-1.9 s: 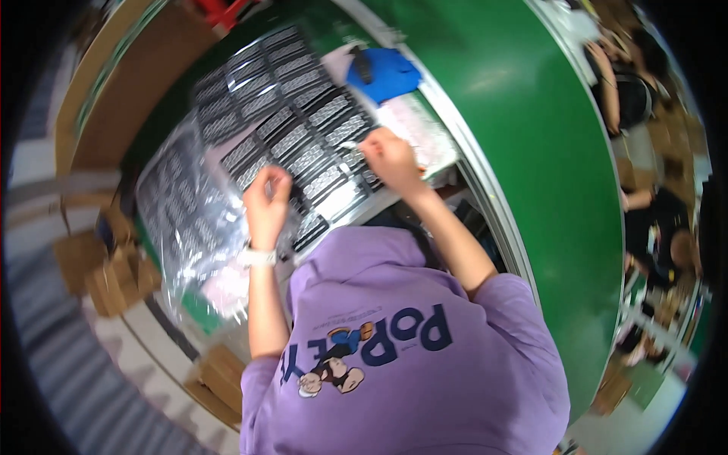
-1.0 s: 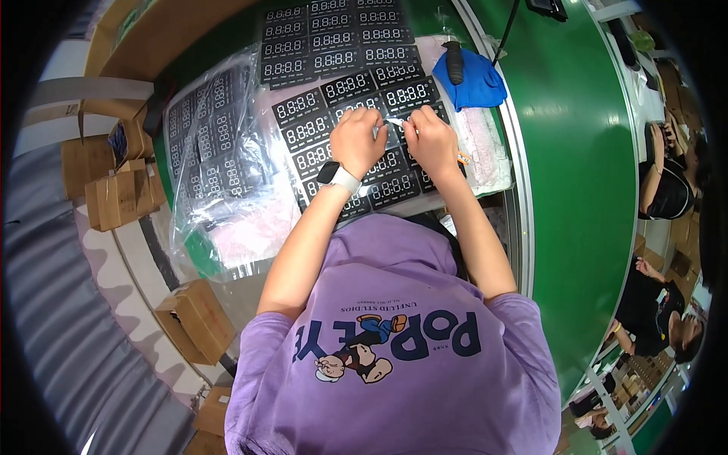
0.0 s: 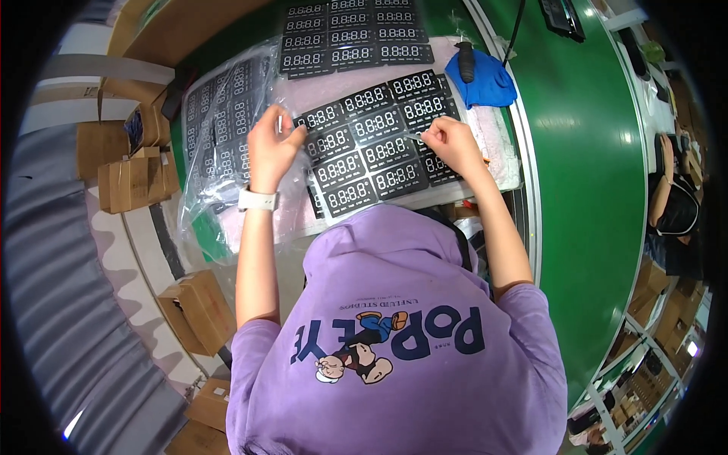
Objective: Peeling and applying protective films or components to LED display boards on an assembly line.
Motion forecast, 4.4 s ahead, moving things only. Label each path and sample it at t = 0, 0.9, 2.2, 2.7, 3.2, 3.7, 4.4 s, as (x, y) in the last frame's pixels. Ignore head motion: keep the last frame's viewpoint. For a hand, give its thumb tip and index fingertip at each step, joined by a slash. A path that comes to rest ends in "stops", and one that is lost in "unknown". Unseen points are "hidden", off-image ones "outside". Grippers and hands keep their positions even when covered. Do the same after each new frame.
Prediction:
orange-handled craft knife: (421, 136) (467, 140) (461, 133) (458, 140) (459, 132) (387, 95) (424, 83)
left hand: (304, 128)/(289, 129) (391, 118)/(392, 109) (386, 93)/(381, 89) (387, 111)/(393, 100) (354, 107)/(348, 103) (292, 123)/(284, 116) (347, 83)/(351, 72)
right hand: (424, 133)/(433, 135) (411, 114)/(418, 116) (412, 91)/(420, 93) (404, 109)/(410, 108) (405, 101)/(412, 101) (391, 93)/(399, 95) (427, 88)/(427, 89)

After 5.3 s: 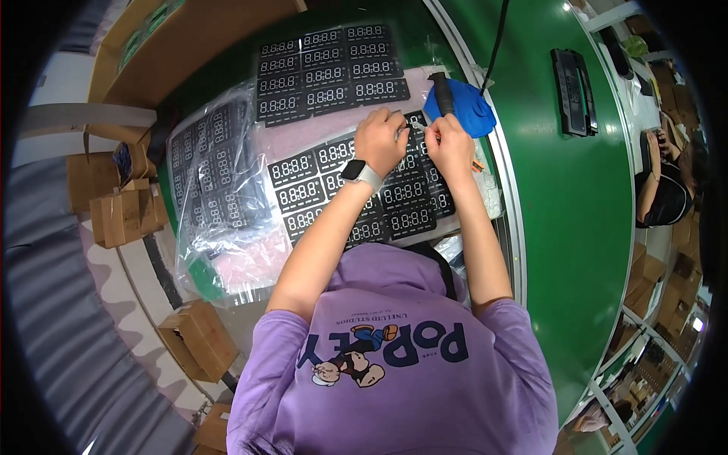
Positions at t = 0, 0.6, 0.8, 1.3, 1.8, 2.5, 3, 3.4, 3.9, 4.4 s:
orange-handled craft knife: (474, 166) (472, 163) (473, 163) (470, 166) (442, 151) (442, 151) (442, 151) (436, 140) (440, 148) (432, 155)
bunch of clear peeled film: hidden hidden hidden (298, 208) (349, 218) (365, 216) (341, 217) (379, 191) hidden hidden
left hand: (406, 129)/(402, 125) (403, 129)/(400, 126) (386, 135)/(387, 132) (293, 172)/(284, 183) (350, 187)/(337, 191) (364, 191)/(355, 196) (340, 181)/(334, 177) (388, 150)/(389, 144) (411, 146)/(406, 145) (412, 147)/(413, 138)
right hand: (429, 128)/(435, 132) (419, 138)/(411, 122) (417, 137)/(411, 122) (420, 146)/(420, 126) (476, 252)/(473, 251) (457, 287)/(455, 281) (462, 219)/(462, 216) (427, 132)/(433, 125) (435, 145)/(442, 147) (431, 150)/(437, 152)

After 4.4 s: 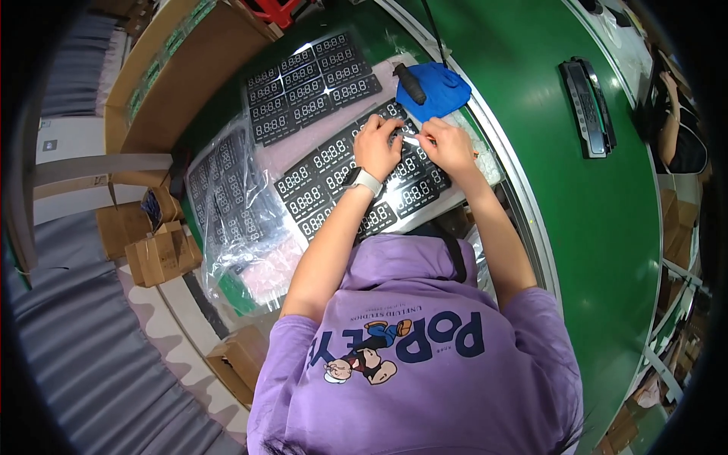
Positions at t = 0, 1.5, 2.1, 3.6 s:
orange-handled craft knife: (419, 139) (448, 152) (441, 155) (452, 174)
left hand: (400, 137)/(398, 129) (425, 157)/(420, 150) (425, 158)/(422, 154) (427, 178)/(419, 172)
right hand: (418, 136)/(425, 136) (446, 150)/(455, 152) (447, 161)/(436, 151) (450, 170)/(459, 172)

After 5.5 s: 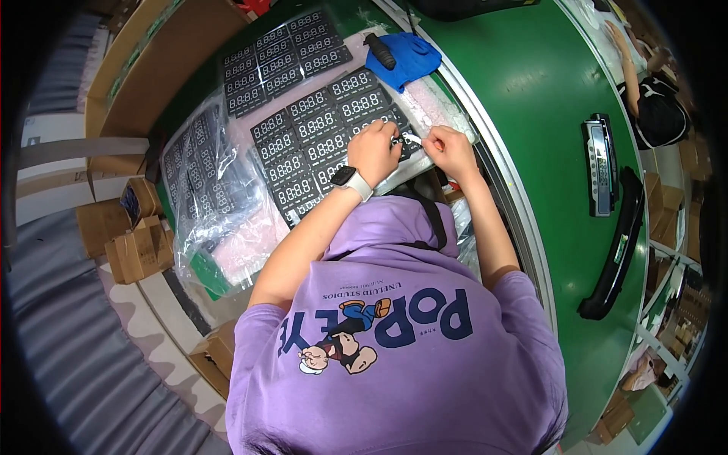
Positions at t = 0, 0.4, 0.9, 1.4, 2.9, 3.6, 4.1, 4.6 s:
orange-handled craft knife: (423, 142) (424, 143) (467, 162) (469, 164) (431, 55) (346, 80) (341, 95) (319, 105)
black sheet of digit display panels: (328, 143) (328, 143) (328, 143) (328, 143) (317, 96) (283, 54) stops
bunch of clear peeled film: hidden hidden hidden hidden (262, 235) (286, 204) hidden hidden
left hand: (400, 144)/(394, 137) (400, 146)/(403, 134) (396, 144)/(400, 134) (398, 146)/(398, 142) (246, 211)/(237, 221) (273, 184)/(277, 178) (294, 120)/(291, 119) (300, 115)/(297, 114)
right hand: (425, 142)/(434, 144) (422, 143)/(430, 144) (414, 148)/(421, 146) (416, 151)/(423, 151) (394, 44)/(397, 50) (328, 90)/(335, 71) (337, 89)/(347, 95) (317, 105)/(326, 101)

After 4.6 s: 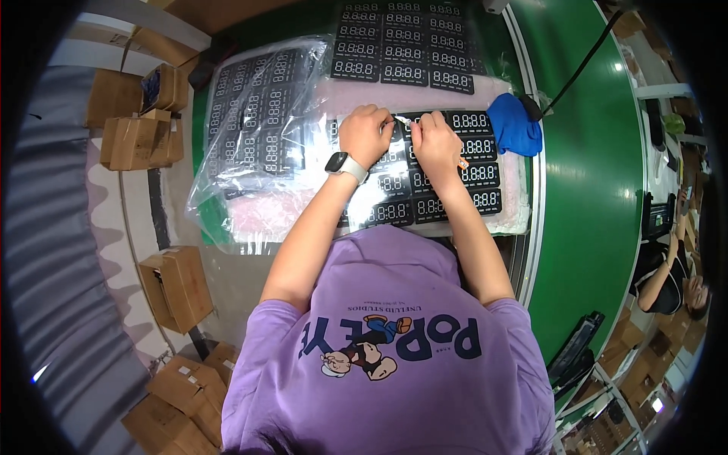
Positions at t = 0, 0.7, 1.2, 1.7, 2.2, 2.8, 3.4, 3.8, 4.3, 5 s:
orange-handled craft knife: (414, 125) (423, 128) (428, 151) (421, 148) (423, 150) (429, 171) (472, 202) (437, 172) (436, 193) (480, 216)
left hand: (391, 123)/(389, 119) (325, 135)/(332, 128) (364, 145)/(372, 138) (398, 148)/(395, 143) (359, 150)/(361, 152) (386, 168)/(393, 162) (406, 169)/(403, 165) (333, 164)/(319, 164) (406, 192)/(409, 186) (411, 196)/(406, 189)
right hand: (413, 124)/(423, 126) (417, 121)/(427, 127) (424, 146)/(430, 148) (420, 147)/(429, 150) (421, 149)/(429, 152) (428, 168)/(438, 174) (424, 173)/(434, 176) (432, 167)/(440, 172) (435, 191)/(445, 194) (432, 194)/(443, 199)

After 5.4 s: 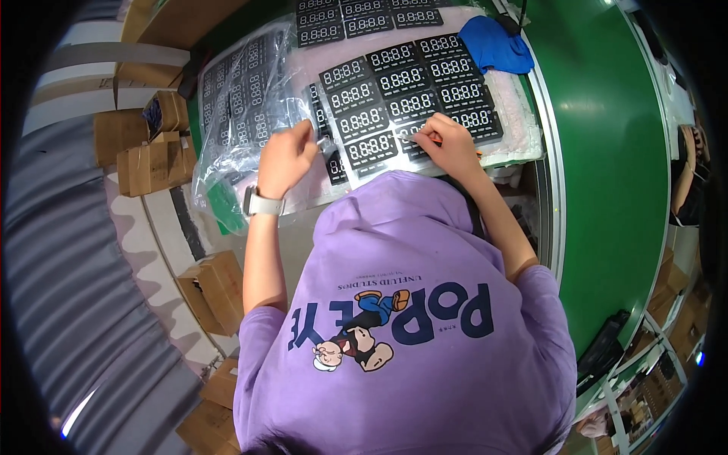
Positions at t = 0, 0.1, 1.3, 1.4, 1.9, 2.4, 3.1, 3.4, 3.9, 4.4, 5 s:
orange-handled craft knife: (435, 138) (453, 131) (456, 124) (458, 126) (460, 131) (460, 106) (447, 104) (447, 102) (496, 131) (450, 106) (434, 77)
bunch of clear peeled film: (321, 154) (332, 153) hidden hidden hidden (364, 129) hidden hidden hidden (359, 131) hidden
left hand: (321, 139)/(307, 144) (342, 116)/(324, 128) (432, 126)/(426, 119) (433, 125)/(427, 118) (426, 128)/(425, 125) (367, 97)/(353, 107) (422, 105)/(415, 96) (413, 109)/(411, 102) (423, 106)/(426, 94) (365, 109)/(358, 109) (396, 86)/(397, 80)
right hand: (420, 135)/(431, 137) (435, 125)/(442, 127) (456, 121)/(465, 127) (456, 123)/(464, 128) (455, 126)/(464, 130) (455, 103)/(463, 107) (442, 101)/(452, 104) (443, 99)/(452, 102) (442, 102)/(451, 105) (445, 101)/(456, 104) (434, 72)/(442, 76)

